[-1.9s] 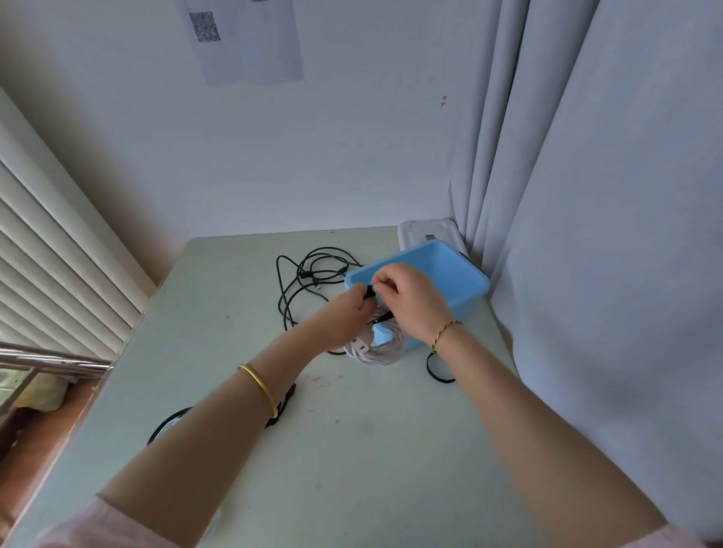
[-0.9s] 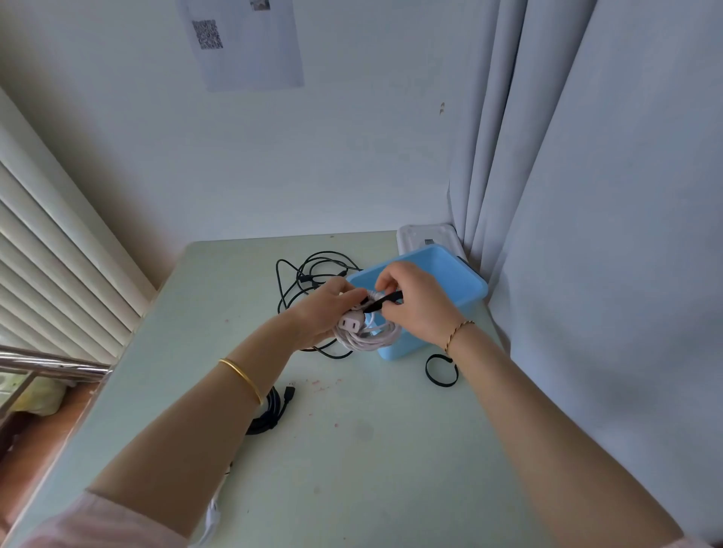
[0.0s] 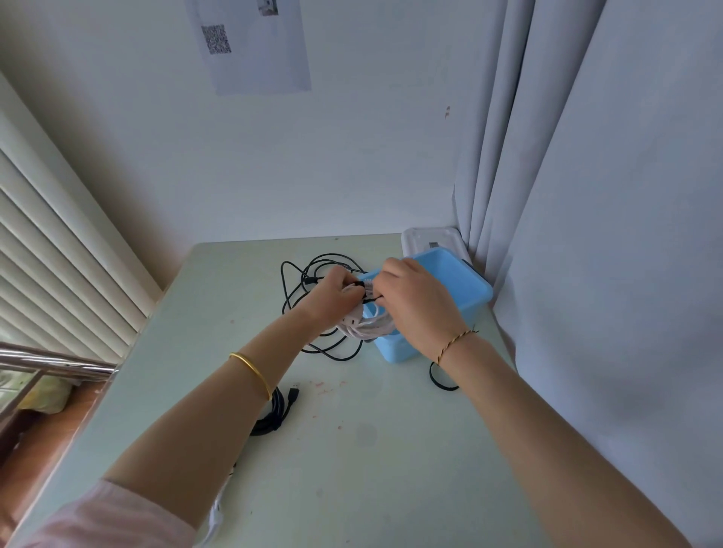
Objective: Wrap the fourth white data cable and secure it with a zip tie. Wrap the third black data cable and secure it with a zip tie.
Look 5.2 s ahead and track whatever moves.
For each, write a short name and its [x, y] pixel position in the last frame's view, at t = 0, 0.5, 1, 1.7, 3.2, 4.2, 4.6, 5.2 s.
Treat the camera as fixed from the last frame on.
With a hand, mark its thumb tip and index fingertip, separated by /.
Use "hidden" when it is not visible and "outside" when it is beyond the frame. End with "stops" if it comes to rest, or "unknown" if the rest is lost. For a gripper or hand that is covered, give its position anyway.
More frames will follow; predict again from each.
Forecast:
coiled white data cable: [366, 320] [380, 322] [388, 323] [392, 336] [383, 337] [370, 315] [360, 323] [328, 414]
black cable tie: [367, 295] [377, 286] [386, 281] [392, 307] [386, 317] [368, 286] [358, 297] [322, 393]
left hand: [362, 290]/[357, 295] [370, 292]/[370, 287] [380, 289]/[373, 286] [386, 310]/[378, 253] [381, 306]/[381, 272] [366, 284]/[365, 290] [350, 295]/[352, 291] [311, 392]/[313, 389]
right hand: [391, 295]/[385, 296] [375, 263]/[377, 269] [384, 259]/[381, 266] [382, 290]/[388, 272] [373, 289]/[371, 288] [371, 283]/[369, 283] [361, 297]/[368, 289] [318, 386]/[327, 375]

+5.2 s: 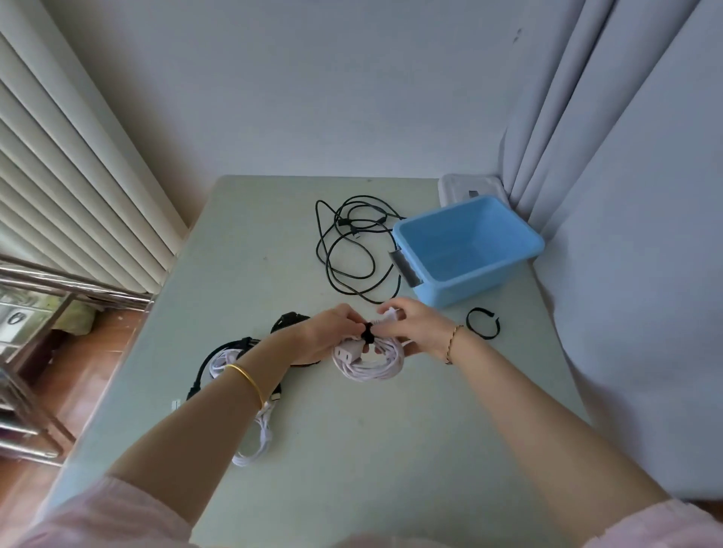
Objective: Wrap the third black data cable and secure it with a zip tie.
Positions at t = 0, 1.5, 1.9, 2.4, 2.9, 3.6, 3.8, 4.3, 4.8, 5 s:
coiled white data cable: [369, 354] [324, 394] stops
black cable tie: [368, 333] [326, 376] stops
long black data cable: [356, 241] [350, 233] [354, 218] [358, 228] [349, 250] [337, 259] [337, 253] [356, 212] [400, 235] [404, 232]
left hand: [360, 332]/[363, 329] [319, 241]/[327, 232] [347, 209]/[338, 163] [330, 221]/[330, 198] [362, 208]/[368, 202] [302, 240]/[306, 236] [308, 237]/[312, 232] [350, 149]/[354, 134] [423, 162]/[455, 174] [427, 127]/[460, 125]
right hand: [369, 327]/[375, 317] [384, 216]/[372, 209] [423, 166]/[407, 161] [405, 188]/[388, 187] [363, 242]/[356, 245] [379, 246]/[381, 242] [373, 228]/[376, 221] [402, 151]/[386, 142] [439, 143]/[431, 139] [432, 175]/[414, 172]

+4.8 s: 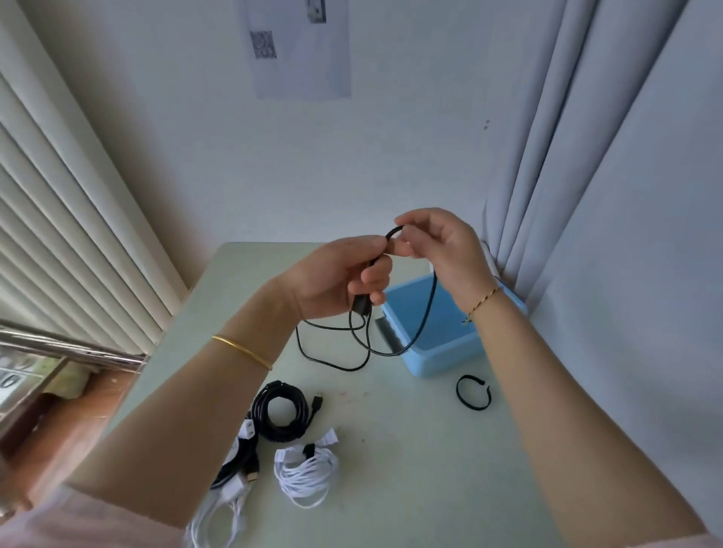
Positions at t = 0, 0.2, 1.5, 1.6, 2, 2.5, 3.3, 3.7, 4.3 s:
long black data cable: [371, 311] [376, 306] [390, 289] [391, 289] [390, 280] [375, 289] [383, 317] [360, 308] [352, 287]
blue plastic bin: [445, 320] [445, 320] [445, 320] [445, 320] [445, 320] [445, 320] [445, 320] [452, 311] [479, 297]
left hand: [389, 244]/[417, 256] [391, 215]/[419, 213] [408, 227]/[431, 252] [415, 220]/[447, 252] [398, 189]/[427, 192] [387, 208]/[390, 217] [419, 272]/[405, 285] [355, 266]/[358, 271] [318, 239]/[324, 233]
right hand: [406, 225]/[398, 223] [404, 252]/[386, 250] [447, 214]/[433, 209] [448, 214]/[433, 208] [413, 262]/[395, 269] [395, 287]/[394, 299] [414, 278]/[414, 277] [420, 368]/[422, 362] [430, 308]/[446, 315]

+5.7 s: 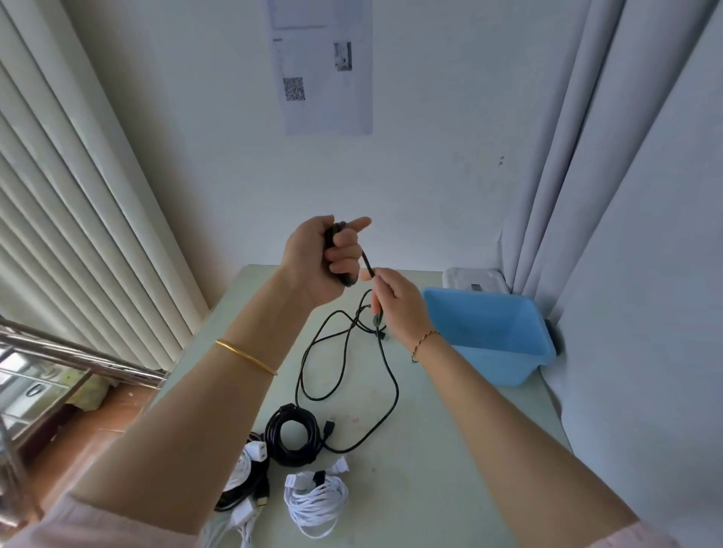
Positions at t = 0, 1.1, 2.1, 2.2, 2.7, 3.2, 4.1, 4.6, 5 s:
long black data cable: [356, 316] [375, 321] [367, 284] [367, 282] [343, 259] [374, 257] [340, 213] [373, 263] [369, 224]
left hand: [339, 222]/[369, 221] [392, 218]/[427, 268] [380, 242]/[392, 280] [380, 247]/[401, 277] [334, 186]/[341, 193] [389, 217]/[393, 268] [359, 202]/[370, 222] [409, 236]/[405, 286] [361, 175]/[374, 183]
right hand: [381, 275]/[361, 277] [412, 241]/[394, 232] [391, 236]/[403, 242] [398, 228]/[403, 242] [358, 309]/[360, 317] [418, 221]/[401, 218] [369, 268]/[360, 279] [432, 229]/[403, 213] [387, 266]/[382, 272]

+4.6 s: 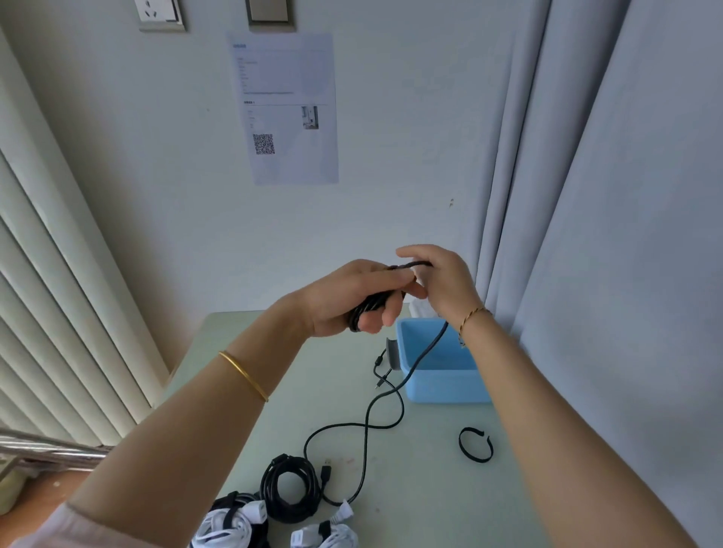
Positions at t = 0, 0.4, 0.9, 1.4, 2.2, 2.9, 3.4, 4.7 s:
long black data cable: [376, 299] [369, 266] [333, 256] [368, 301] [346, 267] [357, 266] [358, 260] [371, 272]
left hand: [414, 273]/[412, 317] [363, 224]/[377, 230] [351, 254]/[351, 247] [409, 282]/[394, 310] [373, 283]/[364, 277] [349, 227]/[377, 234] [378, 248]/[378, 261] [373, 234]/[380, 248]
right hand: [420, 266]/[394, 254] [384, 301]/[381, 307] [378, 312]/[362, 315] [425, 254]/[395, 244] [382, 309]/[369, 315] [384, 329]/[379, 337] [388, 311]/[385, 322] [377, 325]/[382, 339]

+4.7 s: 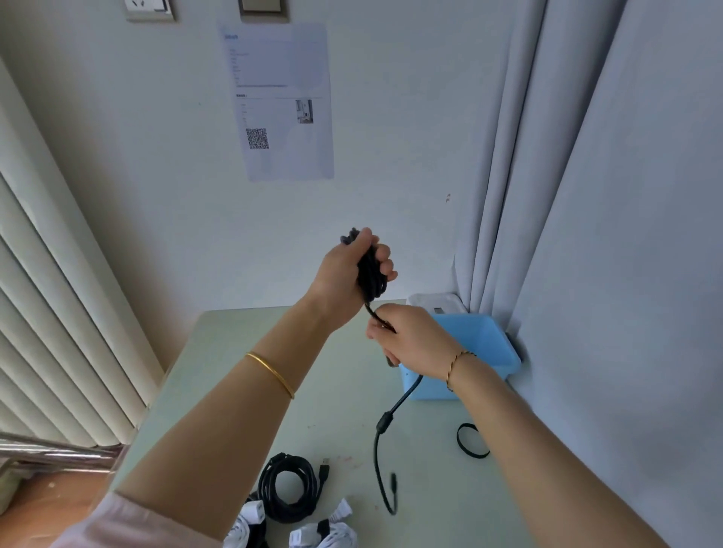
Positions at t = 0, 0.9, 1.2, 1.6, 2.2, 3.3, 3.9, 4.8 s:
long black data cable: [368, 269] [379, 313] [384, 314] [379, 290] [364, 322] [419, 379] [406, 385] [387, 386]
black cable tie: [472, 441] [472, 441] [472, 441] [472, 441] [472, 441] [472, 441] [455, 439] [399, 369]
left hand: [370, 230]/[377, 244] [402, 280]/[403, 300] [394, 272]/[403, 294] [381, 248]/[391, 262] [389, 302]/[389, 322] [420, 344]/[423, 352] [404, 354]/[404, 360] [396, 343]/[392, 349]
right hand: [374, 323]/[379, 337] [404, 279]/[404, 281] [404, 280]/[401, 298] [395, 321]/[393, 331] [374, 320]/[381, 323] [430, 351]/[435, 355] [468, 445]/[460, 441] [400, 355]/[404, 355]

